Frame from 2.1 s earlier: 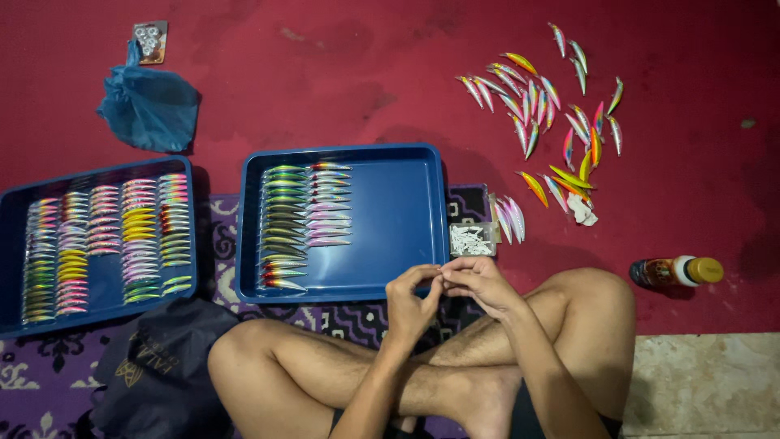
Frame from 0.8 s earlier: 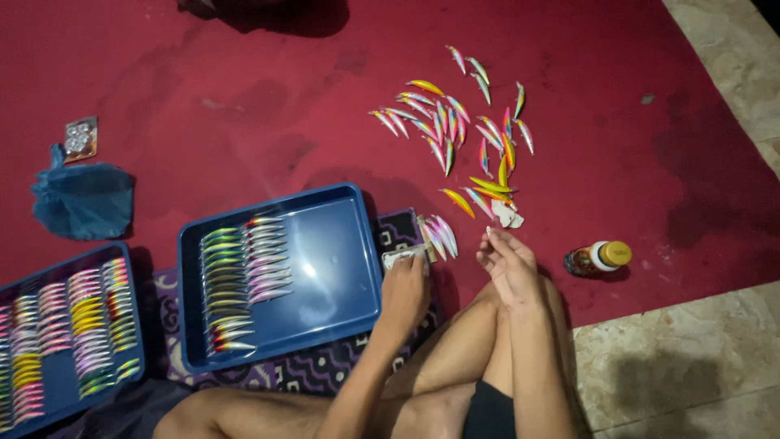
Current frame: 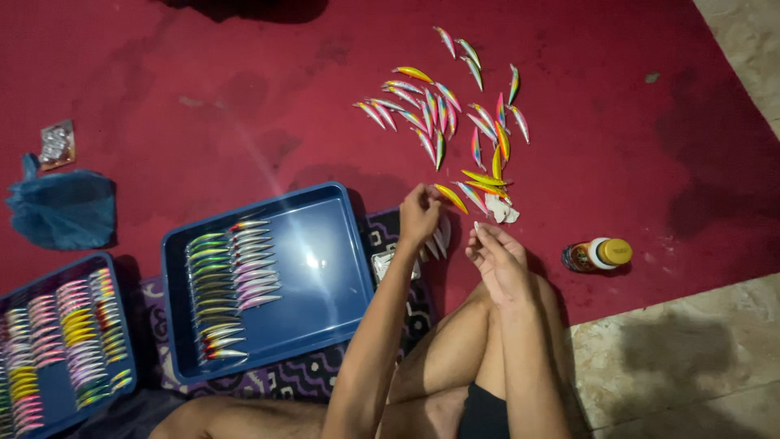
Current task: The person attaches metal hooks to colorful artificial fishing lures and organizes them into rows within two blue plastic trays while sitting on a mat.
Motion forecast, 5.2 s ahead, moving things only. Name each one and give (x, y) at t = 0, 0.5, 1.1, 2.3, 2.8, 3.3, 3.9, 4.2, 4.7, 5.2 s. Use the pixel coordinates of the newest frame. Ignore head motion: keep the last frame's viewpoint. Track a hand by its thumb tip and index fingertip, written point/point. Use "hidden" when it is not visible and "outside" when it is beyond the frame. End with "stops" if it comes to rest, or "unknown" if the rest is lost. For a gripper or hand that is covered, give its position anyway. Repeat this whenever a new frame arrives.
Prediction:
pink and white fishing lure: (431, 244) (433, 289) (369, 322) (327, 323) (323, 323) (326, 322) (325, 321) (334, 320) (333, 318) (274, 327)
small white lure fitting: (477, 226) (438, 253) hidden hidden hidden hidden hidden hidden hidden hidden
left hand: (433, 200)/(438, 196) (402, 272)/(397, 259) (337, 318)/(337, 307) (316, 319)/(316, 307) (308, 321)/(312, 308) (320, 321)/(315, 309) (329, 318)/(317, 309) (328, 316)/(317, 307) (333, 320)/(318, 308) (266, 326)/(254, 324)
right hand: (479, 232)/(478, 226) (440, 252)/(441, 246) (366, 289)/(367, 283) (311, 334)/(304, 335) (315, 331)/(309, 326) (315, 330)/(310, 326) (319, 331)/(310, 327) (333, 325)/(328, 309) (331, 328)/(335, 307) (278, 334)/(269, 332)

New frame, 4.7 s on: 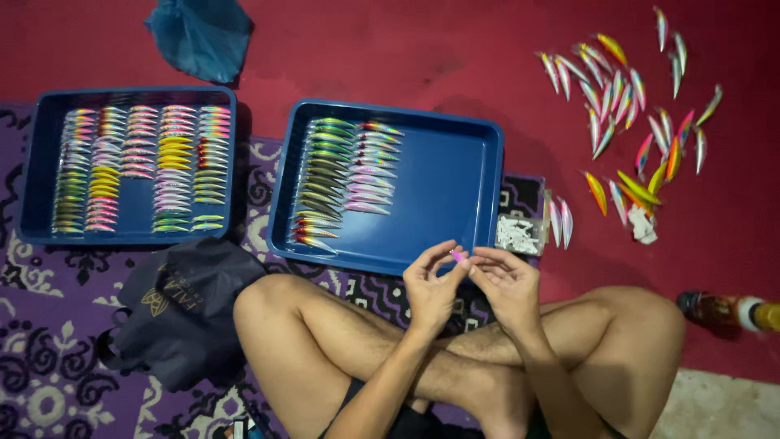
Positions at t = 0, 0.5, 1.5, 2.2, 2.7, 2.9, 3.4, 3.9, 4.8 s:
pink and white fishing lure: (462, 259) (407, 243) (355, 218) (355, 218) (352, 218) (355, 218) (362, 219) stops
left hand: (471, 261)/(455, 243) (405, 238)/(390, 230) (426, 259)/(424, 250) (442, 266)/(436, 255) (443, 266)/(440, 255) (444, 266)/(442, 255) (454, 265)/(450, 261) (481, 273)/(474, 266) (496, 282)/(489, 275)
right hand: (466, 268)/(475, 249) (421, 251)/(419, 245) (363, 224)/(367, 219) (363, 223)/(366, 217) (361, 223)/(364, 216) (361, 224)/(366, 215) (391, 223)/(388, 219) (518, 240)/(520, 234) (523, 238)/(522, 235)

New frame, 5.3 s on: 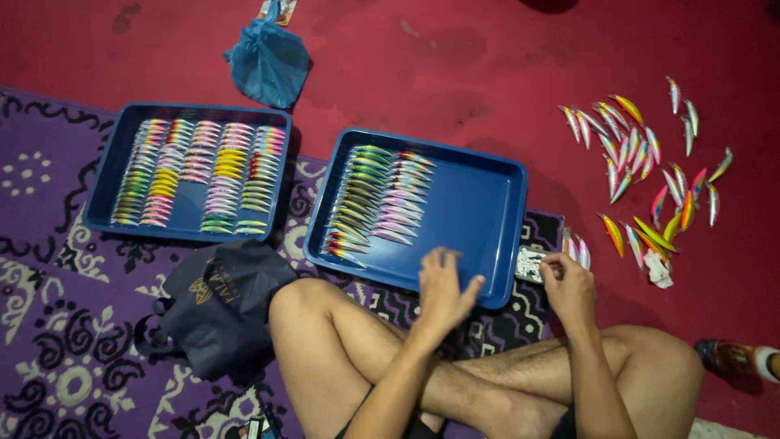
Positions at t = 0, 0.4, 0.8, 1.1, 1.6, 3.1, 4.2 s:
left hand: (482, 281)/(462, 260) (452, 261)/(405, 236) (455, 261)/(409, 239) (449, 262)/(407, 238) (406, 263)/(388, 222) (404, 251)/(387, 211) (405, 244)/(393, 202)
right hand: (544, 267)/(543, 263) (540, 268)/(540, 263) (539, 268)/(539, 263) (540, 268)/(540, 262) (525, 261)/(524, 257) (422, 245)/(421, 244) (423, 244)/(421, 242)

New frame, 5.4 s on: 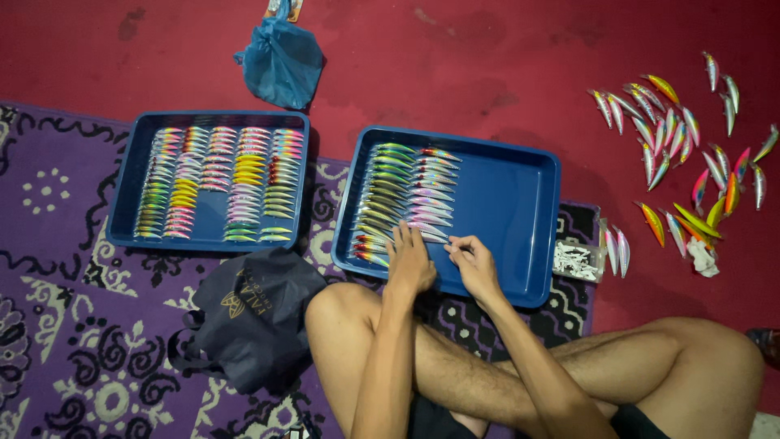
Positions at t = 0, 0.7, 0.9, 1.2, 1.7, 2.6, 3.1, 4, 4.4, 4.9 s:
left hand: (431, 265)/(413, 227) (435, 266)/(419, 228) (435, 268)/(419, 230) (436, 268)/(421, 231) (437, 267)/(422, 231) (431, 247)/(417, 213) (423, 248)/(411, 217) (435, 273)/(421, 239) (428, 267)/(413, 236) (433, 272)/(417, 241)

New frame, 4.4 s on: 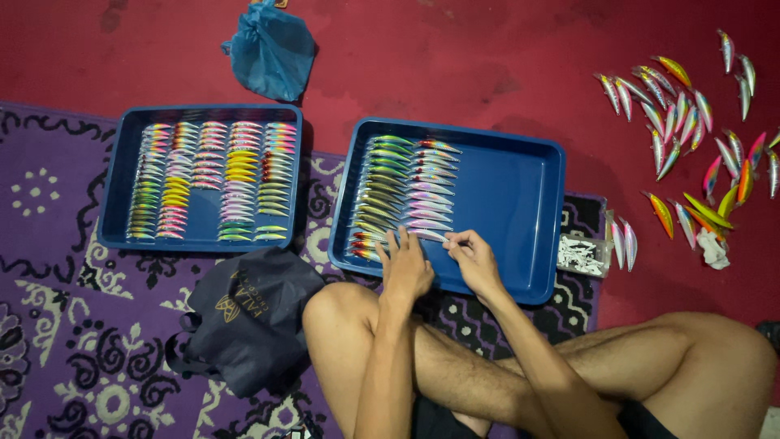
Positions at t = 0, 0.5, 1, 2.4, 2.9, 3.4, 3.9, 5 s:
left hand: (427, 265)/(411, 233) (431, 271)/(414, 238) (435, 271)/(416, 238) (443, 272)/(424, 240) (442, 271)/(426, 238) (443, 270)/(428, 238) (442, 271)/(423, 241) (456, 261)/(458, 236)
right hand: (451, 245)/(450, 243) (460, 243)/(459, 240) (454, 244)/(454, 242) (453, 245)/(452, 243) (453, 245)/(453, 242) (451, 245)/(451, 242) (449, 245)/(449, 241) (482, 253)/(483, 245)

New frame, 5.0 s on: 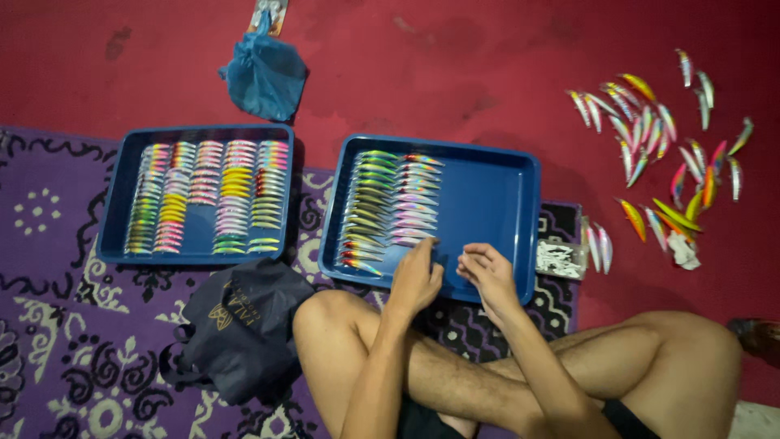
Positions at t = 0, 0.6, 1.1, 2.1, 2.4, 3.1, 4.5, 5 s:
pink and white fishing lure: (594, 249) (594, 249) (594, 249) (594, 249) (594, 249) (594, 249) (599, 267) (604, 291)
small white lure fitting: hidden (520, 288) (525, 286) (522, 289) (530, 280) (600, 260) (687, 259) (631, 258)
left hand: (437, 265)/(439, 241) (523, 289)/(519, 280) (521, 291)/(529, 289) (525, 293)/(524, 296) (521, 302)/(519, 305) (503, 335)/(495, 333) (612, 231)/(601, 223) (594, 272)/(588, 269)
right hand: (463, 257)/(464, 250) (522, 288)/(519, 280) (524, 288)/(524, 280) (520, 289)/(516, 283) (533, 284)/(530, 276) (608, 267)/(608, 260) (688, 267)/(686, 259) (633, 266)/(635, 258)

